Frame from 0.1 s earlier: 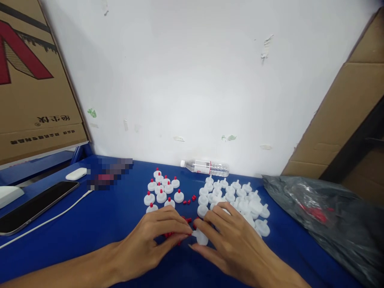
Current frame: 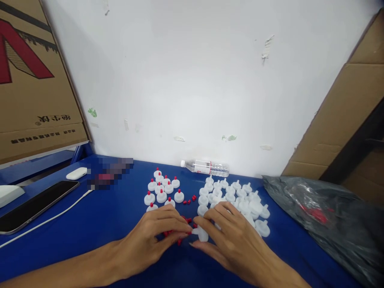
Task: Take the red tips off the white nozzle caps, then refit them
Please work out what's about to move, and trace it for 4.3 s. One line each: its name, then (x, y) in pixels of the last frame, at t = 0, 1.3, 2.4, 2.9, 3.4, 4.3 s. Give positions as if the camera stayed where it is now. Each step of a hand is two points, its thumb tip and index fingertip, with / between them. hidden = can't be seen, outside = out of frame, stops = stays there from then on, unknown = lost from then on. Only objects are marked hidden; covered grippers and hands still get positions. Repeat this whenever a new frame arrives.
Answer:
white nozzle cap: (202, 233) (197, 243) (164, 199) (165, 198) hidden hidden
left hand: (187, 234)/(196, 234) (181, 235)/(194, 243) (172, 198)/(177, 195) (169, 209)/(168, 214) (169, 205)/(168, 209) (169, 200)/(168, 207)
right hand: (193, 241)/(195, 224) (185, 260)/(190, 230) (207, 215)/(201, 213) (203, 220)/(199, 215) (209, 216)/(201, 211) (207, 221)/(197, 215)

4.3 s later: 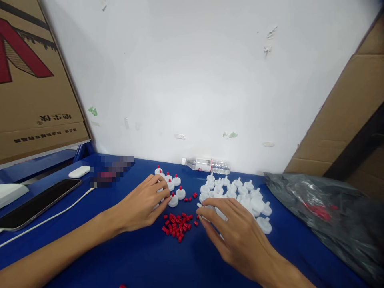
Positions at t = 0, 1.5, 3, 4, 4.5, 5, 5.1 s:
white nozzle cap: (205, 211) (194, 218) (196, 223) (167, 206) (164, 207) stops
left hand: (169, 197)/(168, 204) (184, 212)/(177, 212) (180, 225)/(189, 225) (168, 194)/(168, 202) (169, 196)/(168, 203) stops
right hand: (207, 218)/(197, 212) (207, 222)/(191, 216) (201, 232)/(196, 234) (210, 211)/(200, 208) (208, 209)/(202, 202) (208, 211)/(204, 210) (206, 213)/(204, 212)

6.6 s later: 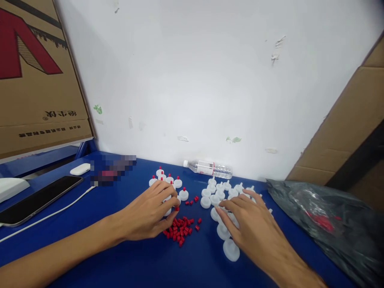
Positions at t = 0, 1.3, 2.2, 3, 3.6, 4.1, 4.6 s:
white nozzle cap: (217, 214) (213, 220) (199, 231) (196, 243) (195, 250) (189, 205) (167, 192)
small red tip: (178, 208) hidden (188, 227) hidden hidden hidden hidden
left hand: (175, 209)/(179, 210) (181, 214)/(190, 211) (183, 226)/(190, 233) (175, 240)/(192, 231) (179, 241)/(183, 254) (178, 206)/(187, 207) (157, 200)/(175, 200)
right hand: (222, 207)/(220, 210) (212, 225)/(204, 219) (212, 239)/(202, 247) (208, 250)/(197, 265) (205, 258)/(189, 255) (224, 216)/(218, 216) (229, 209)/(219, 209)

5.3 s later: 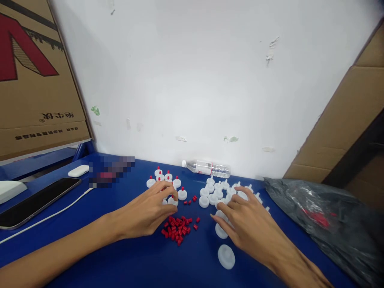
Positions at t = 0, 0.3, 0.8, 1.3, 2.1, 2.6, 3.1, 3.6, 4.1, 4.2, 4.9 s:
white nozzle cap: (221, 217) (219, 216) (213, 208) (211, 213) (199, 228) (196, 230) (195, 231) (192, 246) (185, 208) (183, 205) (166, 194)
white nozzle cap: (226, 256) (226, 256) (226, 256) (226, 256) hidden hidden hidden hidden hidden hidden (206, 237)
small red tip: hidden hidden hidden hidden (188, 223) (186, 224) (184, 229) (181, 217) (178, 208) hidden hidden
left hand: (170, 210)/(176, 216) (171, 215)/(171, 222) (171, 214)/(170, 222) (176, 209)/(185, 209) (185, 225)/(192, 223) (185, 227)/(191, 223) (181, 229)/(182, 241) (181, 237)/(183, 251) (176, 209)/(182, 211) (175, 207)/(181, 209) (161, 201)/(177, 204)
right hand: (215, 214)/(221, 214) (216, 219)/(220, 217) (216, 211)/(208, 203) (206, 221)/(202, 200) (197, 231)/(197, 221) (195, 239)/(197, 236) (193, 242)/(201, 245) (193, 249)/(199, 263) (202, 234)/(213, 241) (200, 240)/(214, 248) (199, 240)/(209, 238)

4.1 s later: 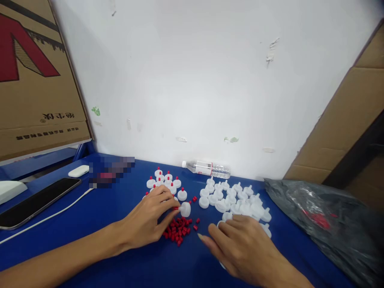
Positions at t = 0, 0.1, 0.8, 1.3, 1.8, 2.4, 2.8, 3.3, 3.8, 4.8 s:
white nozzle cap: (185, 209) (184, 206) (166, 194) hidden hidden hidden (170, 195) (170, 195) (170, 195) hidden
white nozzle cap: hidden hidden (207, 237) (207, 218) (206, 219) (202, 223) (201, 232) (196, 245) (195, 235) (165, 194)
small red tip: (179, 208) hidden hidden hidden hidden hidden (170, 189) (170, 189) (170, 189) hidden
small red tip: hidden hidden hidden hidden hidden hidden (188, 227) (187, 237) (186, 230) hidden
left hand: (177, 209)/(182, 211) (175, 207)/(181, 209) (161, 201)/(177, 204) (175, 212)/(180, 217) (173, 217)/(175, 222) (175, 213)/(191, 210) (184, 226)/(192, 225) (174, 234)/(189, 241) (180, 228)/(187, 232) (157, 202)/(177, 202)
right hand: (203, 235)/(213, 242) (200, 240)/(214, 248) (199, 240)/(209, 239) (206, 226)/(204, 215) (204, 226)/(202, 212) (204, 228)/(198, 211) (196, 241)/(196, 217) (187, 252)/(193, 241) (188, 251)/(192, 225) (213, 209)/(213, 209)

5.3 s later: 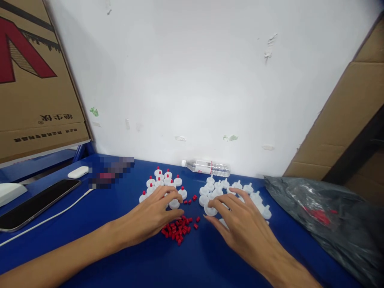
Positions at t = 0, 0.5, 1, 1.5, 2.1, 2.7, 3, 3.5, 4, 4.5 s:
white nozzle cap: (211, 208) (210, 208) (203, 217) (194, 229) (191, 242) (181, 206) (173, 196) (172, 195) hidden hidden
white nozzle cap: hidden hidden hidden hidden (204, 202) (204, 202) (204, 202) (204, 206) (211, 218) (212, 217)
left hand: (171, 211)/(185, 214) (178, 217)/(184, 222) (178, 218)/(187, 216) (181, 224)/(192, 219) (177, 230)/(186, 243) (170, 202)/(186, 206) (162, 194)/(179, 199) (170, 203)/(182, 207) (177, 213)/(182, 217) (179, 212)/(187, 210)
right hand: (210, 211)/(207, 206) (208, 213)/(201, 199) (204, 223)/(199, 213) (199, 234)/(192, 225) (196, 245)/(189, 235) (200, 219)/(197, 195) (204, 217)/(199, 202) (205, 218)/(200, 210) (208, 219)/(206, 218) (208, 219)/(202, 203)

